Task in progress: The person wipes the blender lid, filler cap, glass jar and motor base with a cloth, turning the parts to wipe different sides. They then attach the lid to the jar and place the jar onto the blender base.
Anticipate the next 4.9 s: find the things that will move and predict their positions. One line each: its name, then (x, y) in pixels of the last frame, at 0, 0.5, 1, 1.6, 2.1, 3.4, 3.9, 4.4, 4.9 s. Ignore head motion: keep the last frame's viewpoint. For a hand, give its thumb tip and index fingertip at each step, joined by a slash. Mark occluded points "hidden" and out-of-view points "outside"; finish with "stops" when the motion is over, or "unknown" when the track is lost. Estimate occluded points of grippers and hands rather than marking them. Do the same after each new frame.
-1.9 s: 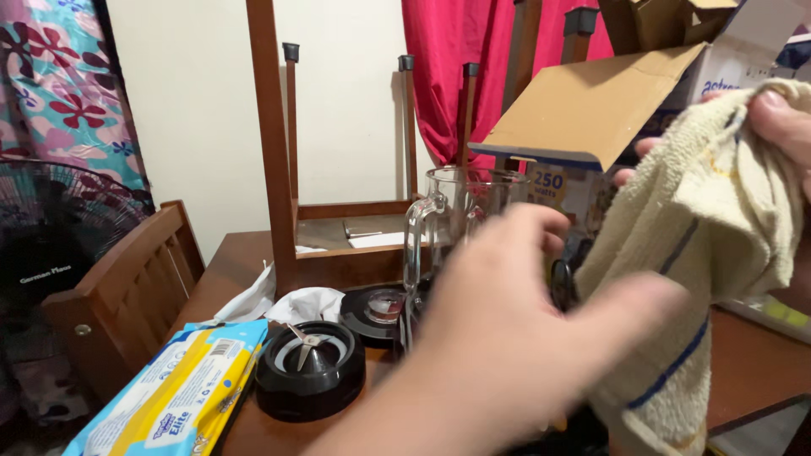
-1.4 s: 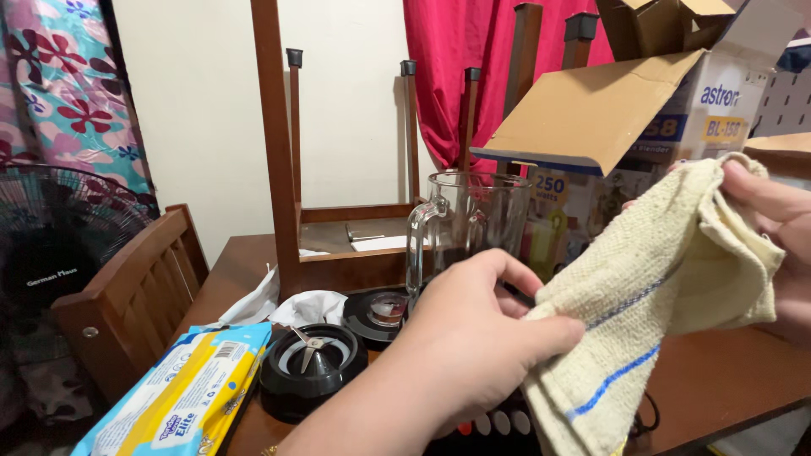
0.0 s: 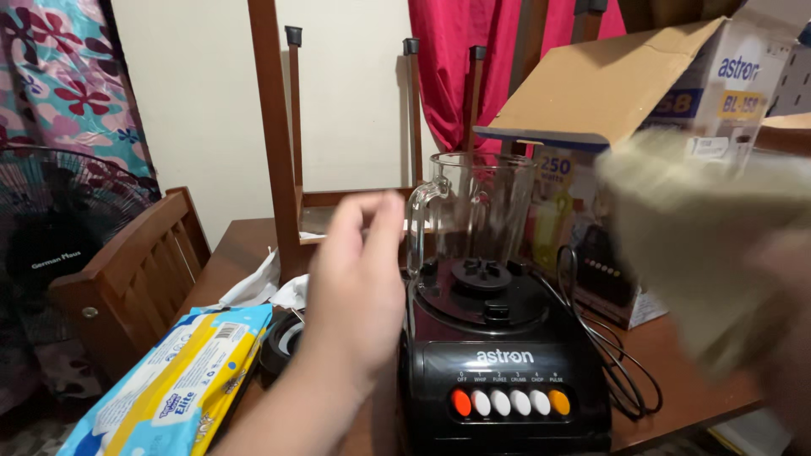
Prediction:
pale yellow cloth: (697, 241) (507, 363) (424, 296) (421, 313) (421, 353) (523, 364) (573, 384) (587, 355) (578, 327)
left hand: (395, 199)/(410, 205) (306, 237)/(352, 246) (285, 291)/(339, 282) (393, 289)/(430, 280) (387, 343)/(398, 314) (443, 296)/(438, 269) (474, 265)/(436, 236) (488, 268)/(440, 237) (488, 271)/(442, 243)
right hand: (683, 275)/(651, 250) (461, 450)/(432, 389) outside/(391, 431) (568, 313)/(545, 312) (567, 306)/(544, 307) (469, 434)/(504, 350) (610, 394)/(596, 334) (573, 308)/(530, 340) (547, 281)/(513, 295)

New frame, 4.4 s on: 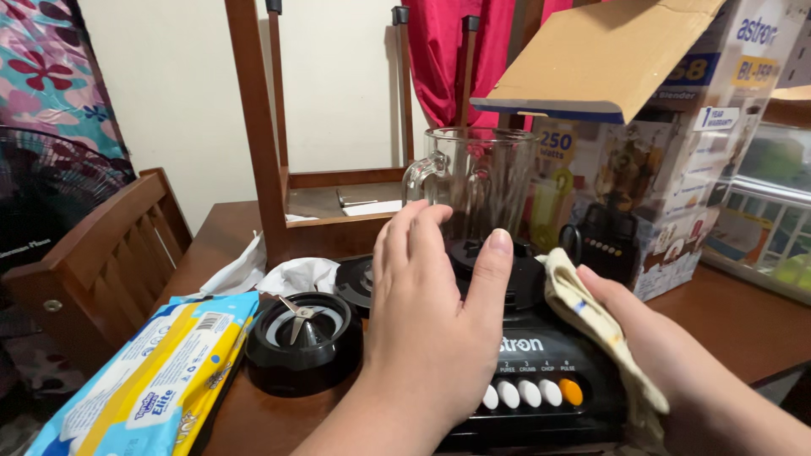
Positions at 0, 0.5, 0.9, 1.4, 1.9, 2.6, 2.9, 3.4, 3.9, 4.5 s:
pale yellow cloth: (598, 332) (593, 301) (625, 349) (594, 356) (606, 353) (602, 319) (629, 339) (613, 349) (580, 331) (692, 289)
left hand: (498, 242)/(442, 211) (498, 246)/(444, 217) (496, 250)/(444, 219) (501, 253)/(446, 222) (495, 252)/(443, 224) (485, 248)/(439, 221) (456, 237)/(425, 221) (427, 226)/(419, 225) (424, 227)/(408, 219) (316, 316)/(233, 276)
right hand: (583, 284)/(537, 318) (554, 256)/(518, 272) (586, 289)/(528, 295) (576, 311)/(550, 316) (566, 296)/(535, 331) (555, 274)/(526, 305) (591, 291)/(548, 304) (586, 306)/(538, 316) (546, 329)/(535, 280) (677, 259)/(662, 241)

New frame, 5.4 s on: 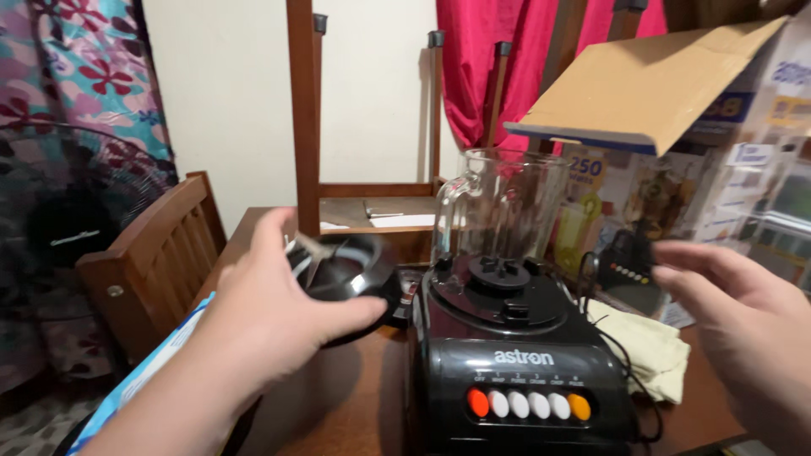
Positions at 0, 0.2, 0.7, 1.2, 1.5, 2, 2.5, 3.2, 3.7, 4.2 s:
black blender blade assembly: (340, 284) (420, 235) (578, 265) (638, 260) (616, 264) (578, 235) (590, 200) (540, 234) (508, 265) (510, 263)
left hand: (382, 309)/(283, 214) (457, 287)/(348, 162) (618, 362)/(509, 138) (648, 285)/(514, 158) (613, 263)/(538, 205) (648, 264)/(497, 160) (605, 216)/(494, 151) (509, 258)/(423, 192) (507, 306)/(472, 246) (490, 292)/(471, 246)
right hand: (663, 271)/(657, 252) (626, 260)/(599, 226) (647, 336)/(594, 222) outside/(626, 201) (772, 253)/(593, 224) (684, 228)/(589, 212) (702, 175)/(598, 183) (565, 246)/(549, 206) (550, 287)/(513, 230) (554, 288)/(507, 222)

